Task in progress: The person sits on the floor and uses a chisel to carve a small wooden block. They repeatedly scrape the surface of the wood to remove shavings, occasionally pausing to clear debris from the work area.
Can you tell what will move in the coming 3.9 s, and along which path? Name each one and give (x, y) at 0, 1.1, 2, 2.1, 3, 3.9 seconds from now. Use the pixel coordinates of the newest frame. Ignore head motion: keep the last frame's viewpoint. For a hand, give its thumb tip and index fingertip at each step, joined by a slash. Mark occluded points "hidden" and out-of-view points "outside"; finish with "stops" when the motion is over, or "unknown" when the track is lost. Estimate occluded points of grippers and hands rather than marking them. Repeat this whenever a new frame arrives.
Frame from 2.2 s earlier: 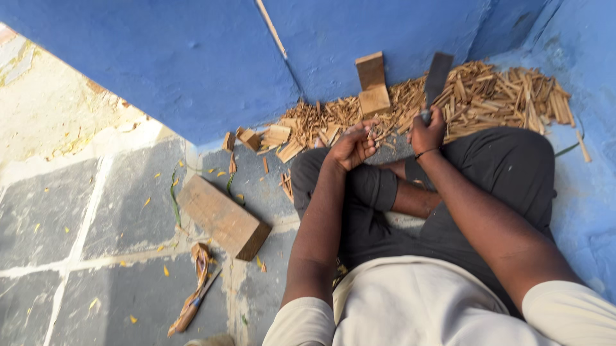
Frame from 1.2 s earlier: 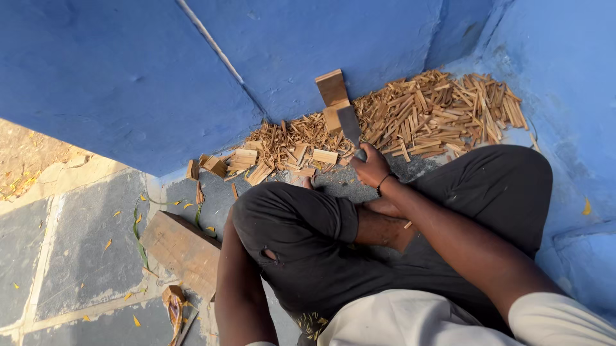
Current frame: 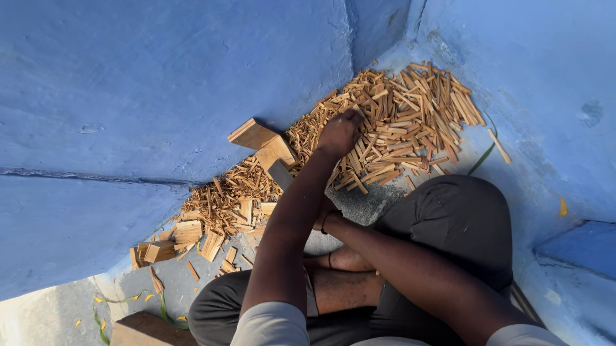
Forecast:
wide flat-bladed chisel: (285, 179) (273, 189) (324, 182) (318, 179) (307, 180) (288, 184)
thin flat wooden strip: hidden (326, 148) (257, 168) (256, 169) (262, 166) (262, 170)
left hand: (361, 135)/(362, 118) (312, 146)/(316, 139) (263, 167)/(262, 163) (267, 170)/(268, 168) (280, 174)/(278, 168) (313, 196)/(318, 187)
right hand: (297, 206)/(295, 197) (294, 218)/(298, 217) (328, 207)/(332, 193) (321, 205)/(326, 189) (314, 204)/(319, 192) (315, 215)/(316, 218)

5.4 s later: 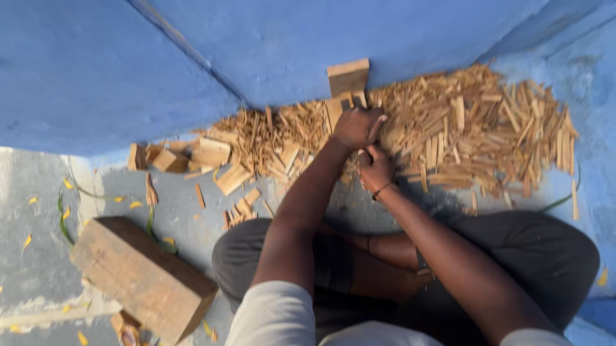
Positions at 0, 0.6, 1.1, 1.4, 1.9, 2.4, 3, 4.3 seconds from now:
wide flat-bladed chisel: (350, 105) (357, 132) (360, 121) (358, 125) (397, 132) (429, 124) (374, 124) (357, 132)
left hand: (386, 116)/(383, 118) (358, 106)/(353, 120) (349, 135)/(341, 120) (349, 128)/(340, 112) (360, 130)/(348, 106) (348, 128)/(352, 116) (346, 121)/(350, 110) (362, 138)/(367, 154)
right hand: (358, 152)/(355, 152) (357, 148)/(353, 147) (364, 139)/(359, 138) (366, 145)/(357, 143) (393, 146)/(384, 145) (425, 135)/(415, 134) (374, 149)/(370, 145) (368, 163)/(361, 157)

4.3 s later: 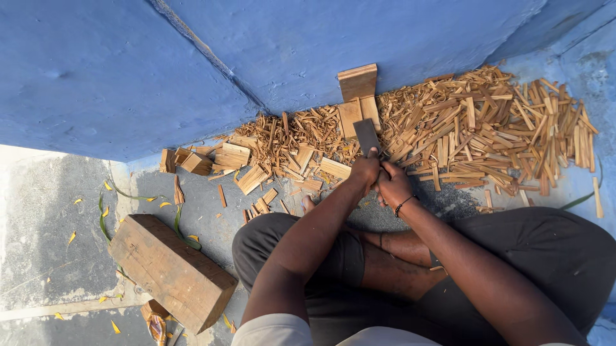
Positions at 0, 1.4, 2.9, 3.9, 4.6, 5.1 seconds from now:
wide flat-bladed chisel: (368, 140) (396, 126) (375, 145) (380, 122) (365, 127) (395, 115)
left hand: (373, 147)/(378, 162) (392, 141)/(402, 153) (379, 153)/(383, 164) (381, 134)/(385, 145) (367, 136)/(373, 147) (359, 111)/(350, 121)
right hand: (378, 171)/(372, 165) (393, 162)/(390, 147) (383, 179)/(375, 171) (376, 159)/(374, 145) (368, 156)/(360, 151) (390, 144)/(384, 138)

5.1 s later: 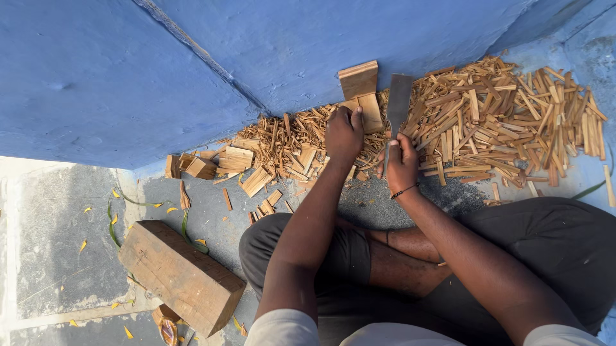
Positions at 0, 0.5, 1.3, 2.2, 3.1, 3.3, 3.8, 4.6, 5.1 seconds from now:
wide flat-bladed chisel: (397, 113) (390, 118) (391, 126) (394, 127) (388, 128) (390, 126) (389, 126) (385, 130) (378, 135)
left hand: (360, 111)/(352, 121) (362, 111)/(365, 99) (367, 104)/(362, 96) (373, 121)/(369, 112) (368, 123)/(366, 119) (371, 125)/(367, 116) (371, 123)/(368, 117) (369, 126)/(365, 117) (377, 156)/(372, 125)
right hand: (393, 143)/(386, 136) (384, 147)/(380, 141) (386, 149)/(380, 147) (389, 151)/(383, 149) (383, 153)/(379, 150) (383, 153)/(381, 148) (380, 151)/(378, 147) (381, 155)/(377, 151) (379, 164)/(376, 158)

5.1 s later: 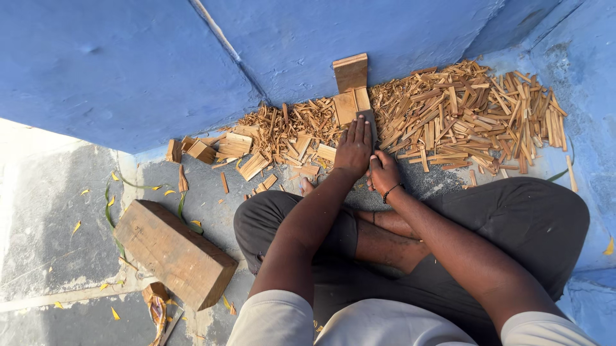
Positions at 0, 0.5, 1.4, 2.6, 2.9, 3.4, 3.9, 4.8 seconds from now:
wide flat-bladed chisel: (371, 130) (362, 122) (355, 114) (354, 101) (356, 103) (394, 109) (383, 119) (365, 125)
thin flat wooden strip: (355, 100) (355, 100) (355, 100) hidden hidden hidden (356, 103) (348, 121)
left hand: (370, 149)/(365, 120) (366, 151)/(360, 122) (362, 140)/(359, 111) (360, 134)/(360, 102) (358, 138)/(362, 103) (353, 130)/(342, 104) (353, 117)/(361, 107) (346, 118)/(350, 115)
right hand: (371, 157)/(369, 152) (367, 158)/(364, 153) (364, 148)/(362, 142) (363, 140)/(359, 134) (363, 141)/(362, 135) (386, 133)/(383, 127) (382, 143)/(376, 142) (368, 146)/(366, 145)

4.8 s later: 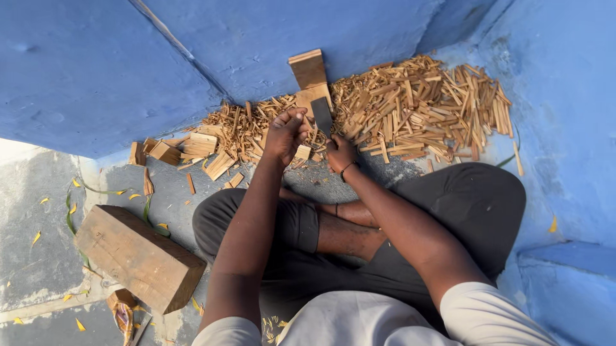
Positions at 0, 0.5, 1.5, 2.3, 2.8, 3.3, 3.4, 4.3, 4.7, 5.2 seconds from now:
wide flat-bladed chisel: (323, 121) (329, 113) (332, 108) (331, 123) (322, 126) (321, 127) (319, 125) (312, 106) (311, 107) (302, 103)
thin flat wooden strip: (302, 116) (311, 115) (304, 97) (301, 90) (303, 95) (303, 95) (303, 95) (303, 95) (303, 95) hidden
left hand: (299, 113)/(304, 110) (301, 107)/(298, 110) (312, 117)/(308, 108) (319, 132)/(310, 97) (323, 138)/(314, 110) (315, 126)/(312, 106) (315, 124)/(312, 104) (315, 124)/(318, 108) (316, 132)/(317, 114) (309, 125)/(309, 107)
right hand: (328, 141)/(326, 140) (327, 137)/(329, 131) (328, 135)/(331, 128) (332, 148)/(335, 139) (323, 147)/(323, 145) (322, 148)/(324, 142) (321, 147)/(324, 140) (323, 140)/(322, 133) (323, 143)/(322, 142) (314, 139)/(311, 133)

